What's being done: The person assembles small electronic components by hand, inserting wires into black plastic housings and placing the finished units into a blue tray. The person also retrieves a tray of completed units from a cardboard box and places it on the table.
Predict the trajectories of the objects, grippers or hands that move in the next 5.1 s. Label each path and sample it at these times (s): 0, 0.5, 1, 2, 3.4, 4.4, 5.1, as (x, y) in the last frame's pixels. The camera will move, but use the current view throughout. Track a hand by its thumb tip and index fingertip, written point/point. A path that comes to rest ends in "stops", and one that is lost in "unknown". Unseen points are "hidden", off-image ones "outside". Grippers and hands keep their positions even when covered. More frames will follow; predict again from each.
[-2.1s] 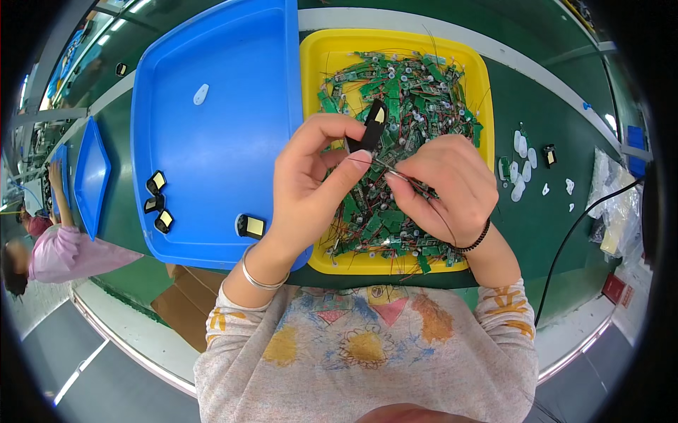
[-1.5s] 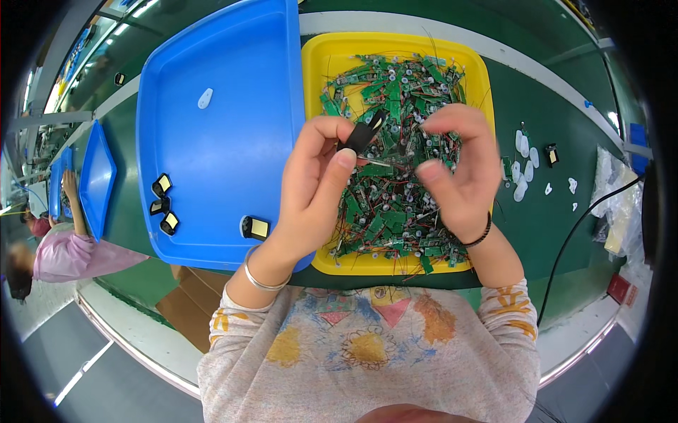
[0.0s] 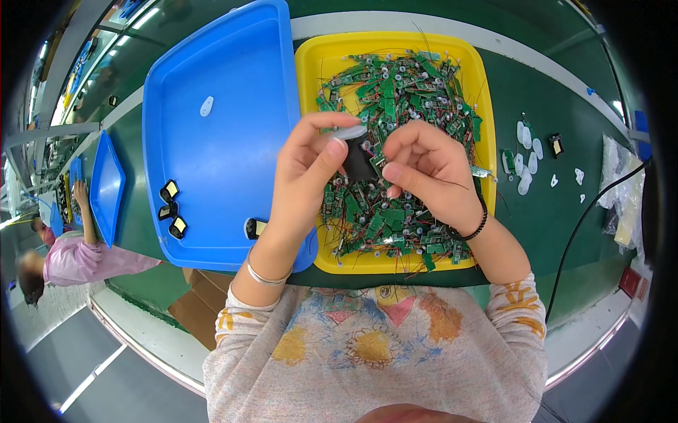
black plastic housing with grey cap: (355, 153) (364, 148) (366, 146) (361, 165) (346, 0) hidden hidden
black plastic housing with grey cap: (168, 190) (168, 190) (168, 190) (168, 190) (309, 132) (345, 130) (349, 130)
green circuit board with wires: (379, 166) (387, 163) (384, 164) (389, 176) hidden hidden hidden
green circuit board with wires: hidden hidden hidden hidden hidden (396, 157) (382, 168)
left hand: (351, 148)/(344, 115) (376, 168)/(363, 121) (376, 172)/(366, 121) (369, 184)/(369, 133) (342, 130)/(327, 122) (364, 166)/(344, 131) (357, 163)/(345, 133)
right hand: (386, 170)/(388, 157) (392, 160)/(395, 149) (389, 171)/(391, 154) (394, 188)/(394, 176) (405, 103)/(391, 97) (389, 159)/(398, 154) (383, 171)/(392, 167)

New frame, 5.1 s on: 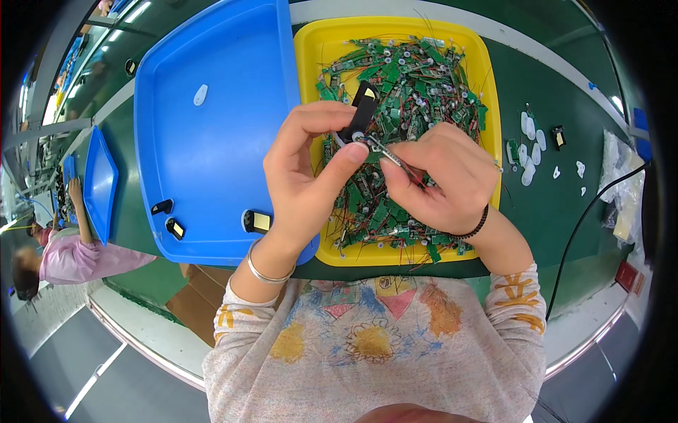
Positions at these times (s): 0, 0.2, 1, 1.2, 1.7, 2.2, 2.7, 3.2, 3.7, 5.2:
black plastic housing with grey cap: (361, 113) (362, 116) (374, 138) (375, 139) (378, 148) (341, 140) (360, 137) (360, 135) (364, 139) outside
black plastic housing with grey cap: (162, 207) (162, 207) (162, 207) (162, 207) (162, 207) (162, 207) (162, 207) (162, 207) (162, 207) (164, 167)
green circuit board with wires: (390, 157) (388, 163) (374, 166) (373, 168) (368, 174) (372, 168) (387, 152) (382, 149) (375, 161) hidden
left hand: (363, 150)/(350, 118) (358, 152)/(349, 122) (354, 165)/(358, 141) (347, 160)/(359, 142) (353, 164)/(363, 148) (332, 137)/(316, 91) (373, 157)/(352, 108) (376, 159)/(354, 108) (369, 170)/(366, 117) (177, 182)/(168, 169)
right hand: (391, 159)/(401, 155) (388, 165)/(398, 162) (381, 169)/(387, 159) (381, 172)/(387, 163) (377, 177)/(382, 168) (379, 173)/(378, 159) (393, 150)/(394, 142) (390, 151)/(388, 145) (377, 172)/(389, 165) outside

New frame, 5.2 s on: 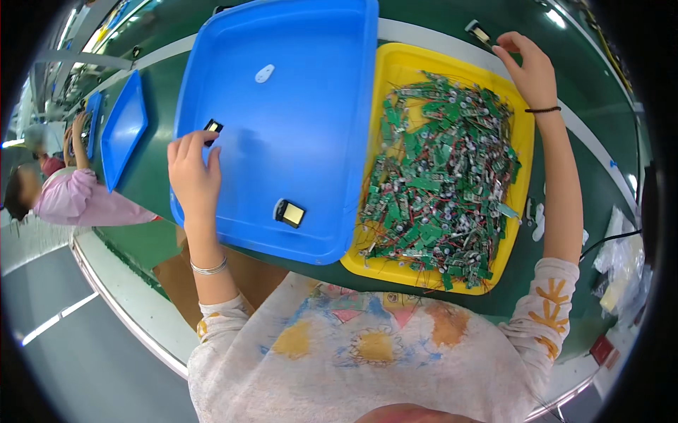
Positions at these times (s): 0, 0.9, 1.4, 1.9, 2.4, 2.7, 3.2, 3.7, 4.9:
black plastic housing with grey cap: (212, 131) (424, 146) (434, 143) (454, 160) (439, 146) stops
green circuit board with wires: hidden hidden (459, 150) (469, 142) (458, 152) (464, 148) (449, 152) (442, 156) (445, 173)
left hand: (217, 150)/(213, 135) (402, 143)/(405, 126) (406, 150)/(406, 118) (430, 186)/(431, 148) (423, 175)/(418, 136) (424, 177)/(417, 136) (422, 176)/(414, 134) (423, 182)/(418, 139) (425, 183)/(417, 138)
right hand: (495, 51)/(500, 45) (430, 187)/(429, 169) (460, 162)/(444, 155) (473, 153)/(449, 149) (472, 152)/(446, 165) (475, 151)/(449, 156) (460, 158)/(442, 136) (455, 160)/(445, 149) (454, 184)/(463, 179)

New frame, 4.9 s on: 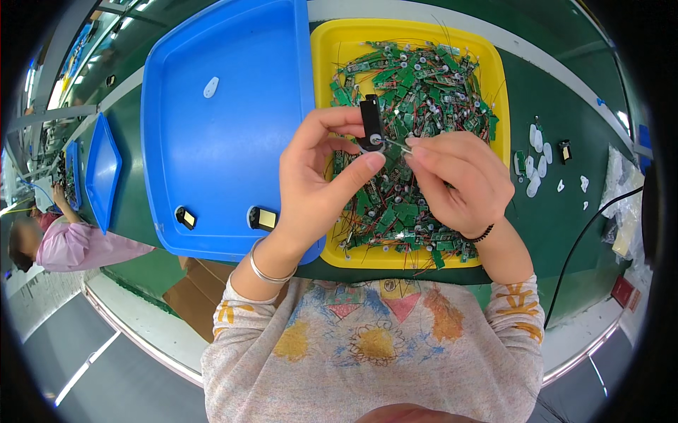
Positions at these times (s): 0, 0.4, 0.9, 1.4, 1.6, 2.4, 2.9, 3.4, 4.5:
black plastic housing with grey cap: (371, 123) (370, 123) (370, 124) (372, 129) (373, 131) (377, 143) (378, 156) (375, 180) (362, 154)
green circuit board with wires: (400, 147) (397, 150) (396, 156) (389, 162) (388, 164) (391, 164) (392, 172) hidden (388, 177)
left hand: (382, 162)/(363, 116) (379, 162)/(361, 116) (377, 164)/(361, 121) (367, 161)/(359, 128) (367, 164)/(360, 131) (388, 190)/(364, 154) (384, 178)/(364, 169) (386, 196)/(362, 184) (361, 153)/(349, 115)
right hand: (416, 157)/(421, 150) (413, 162)/(418, 156) (418, 181)/(416, 165) (408, 174)/(410, 166) (406, 172)/(409, 165) (402, 159)/(397, 150) (401, 162)/(400, 156) (400, 177)/(396, 174) (392, 189)/(395, 173)

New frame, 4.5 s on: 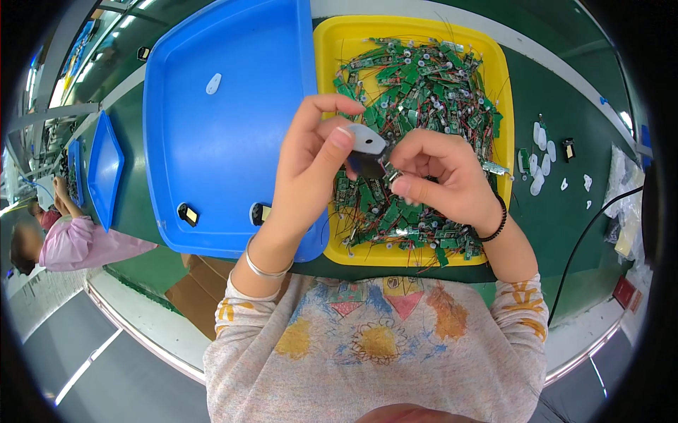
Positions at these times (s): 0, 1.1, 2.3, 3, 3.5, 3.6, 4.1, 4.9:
black plastic housing with grey cap: (366, 150) (385, 145) (379, 147) outside outside outside outside hidden
black plastic housing with grey cap: (189, 215) (189, 215) (189, 215) (177, 219) (210, 160) (243, 127) (329, 94) (397, 113)
green circuit board with wires: (392, 173) (403, 162) (392, 170) hidden hidden hidden hidden hidden
left hand: (365, 148)/(353, 110) (388, 167)/(388, 115) (381, 172)/(388, 122) (182, 208)/(176, 201) (222, 182)/(211, 169) (258, 154)/(245, 137) (356, 101)/(343, 84) (400, 142)/(390, 116)
right hand: (396, 185)/(399, 169) (404, 167)/(408, 166) (395, 179)/(405, 168) (460, 8)/(463, 2) (438, 17)/(438, 5) (423, 71)/(418, 53) (405, 155)/(401, 138) (432, 115)/(420, 101)

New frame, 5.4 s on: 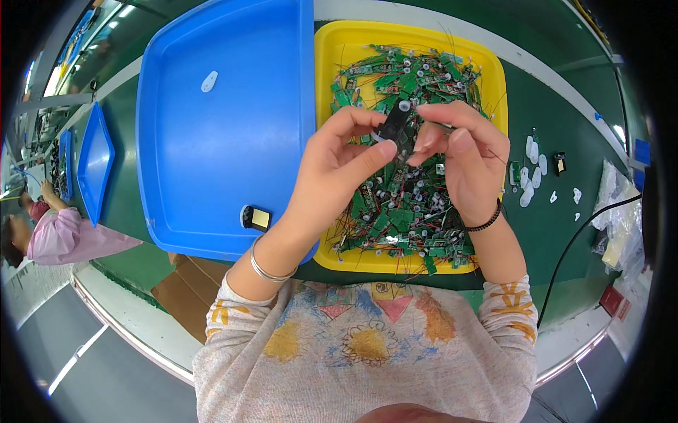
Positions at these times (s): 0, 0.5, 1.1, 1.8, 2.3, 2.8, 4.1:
black plastic housing with grey cap: (395, 122) (373, 116) (370, 116) (372, 124) (372, 137) (356, 156) (386, 132)
green circuit board with wires: (432, 125) (397, 135) (395, 142) (397, 155) (394, 148) (384, 153) (415, 140)
left hand: (391, 150)/(387, 122) (385, 150)/(372, 120) (365, 134)/(368, 120) (371, 149)/(368, 129) (390, 169)/(364, 122) (391, 182)/(365, 114) (381, 149)/(366, 104)
right hand: (446, 128)/(421, 104) (416, 143)/(415, 135) (414, 153)/(410, 139) (405, 159)/(401, 144) (408, 150)/(404, 138) (404, 164)/(398, 152) (423, 137)/(419, 127)

